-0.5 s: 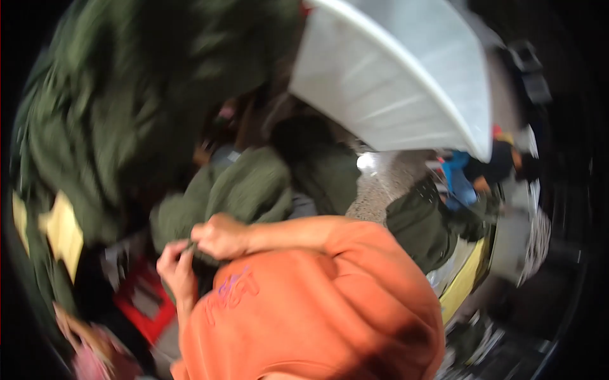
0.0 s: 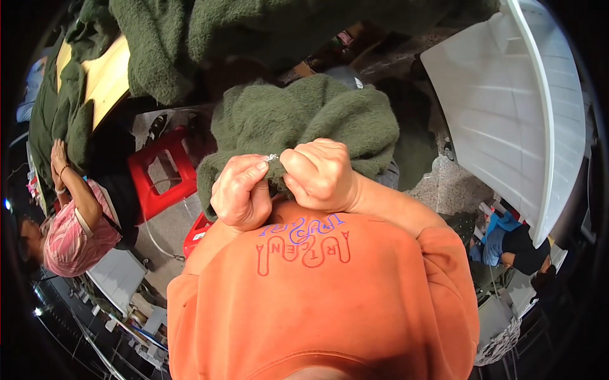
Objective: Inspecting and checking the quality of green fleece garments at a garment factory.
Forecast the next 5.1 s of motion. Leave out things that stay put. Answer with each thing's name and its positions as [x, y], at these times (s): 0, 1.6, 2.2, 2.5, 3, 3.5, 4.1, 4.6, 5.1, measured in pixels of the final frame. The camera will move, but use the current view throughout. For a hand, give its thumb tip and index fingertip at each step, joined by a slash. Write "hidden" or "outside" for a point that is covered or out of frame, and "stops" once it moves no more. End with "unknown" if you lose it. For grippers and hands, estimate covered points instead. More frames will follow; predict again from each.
green fleece cardigan with buttons: [297, 128] [274, 129] [275, 134] [279, 133] [277, 133] [285, 129] [288, 135] [284, 137] [301, 131]
left hand: [263, 164]/[265, 166] [253, 162]/[243, 162] [258, 166]/[250, 168] [257, 154]/[249, 150] [274, 165]/[271, 168] [263, 166]/[260, 162] [217, 158]/[222, 158] [255, 174]/[254, 165] [282, 173]/[285, 173]
right hand: [291, 168]/[290, 159] [279, 160]/[269, 150] [286, 153]/[277, 143] [334, 125]/[325, 109] [271, 157]/[271, 157] [278, 152]/[276, 142] [339, 144]/[331, 129] [332, 179]/[320, 171] [297, 198]/[290, 192]

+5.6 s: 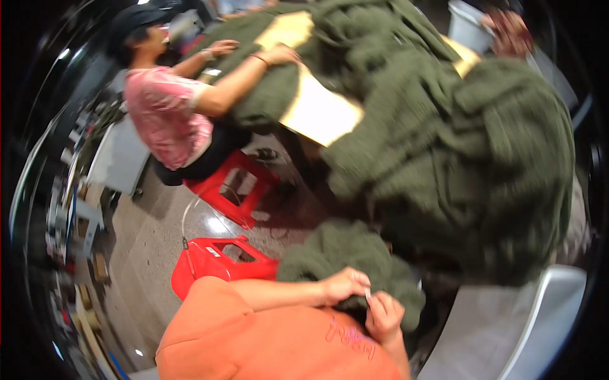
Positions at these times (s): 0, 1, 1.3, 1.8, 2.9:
green fleece cardigan with buttons: [350, 264] [359, 264] [368, 272] [380, 274] [371, 293]
left hand: [367, 292]/[370, 293] [359, 286]/[363, 282] [354, 282]/[361, 283] [359, 277]/[367, 279] [368, 258]/[376, 253]
right hand: [373, 303]/[372, 298] [372, 291]/[372, 283] [368, 295]/[370, 287] [371, 295]/[376, 286] [401, 319]/[404, 318]

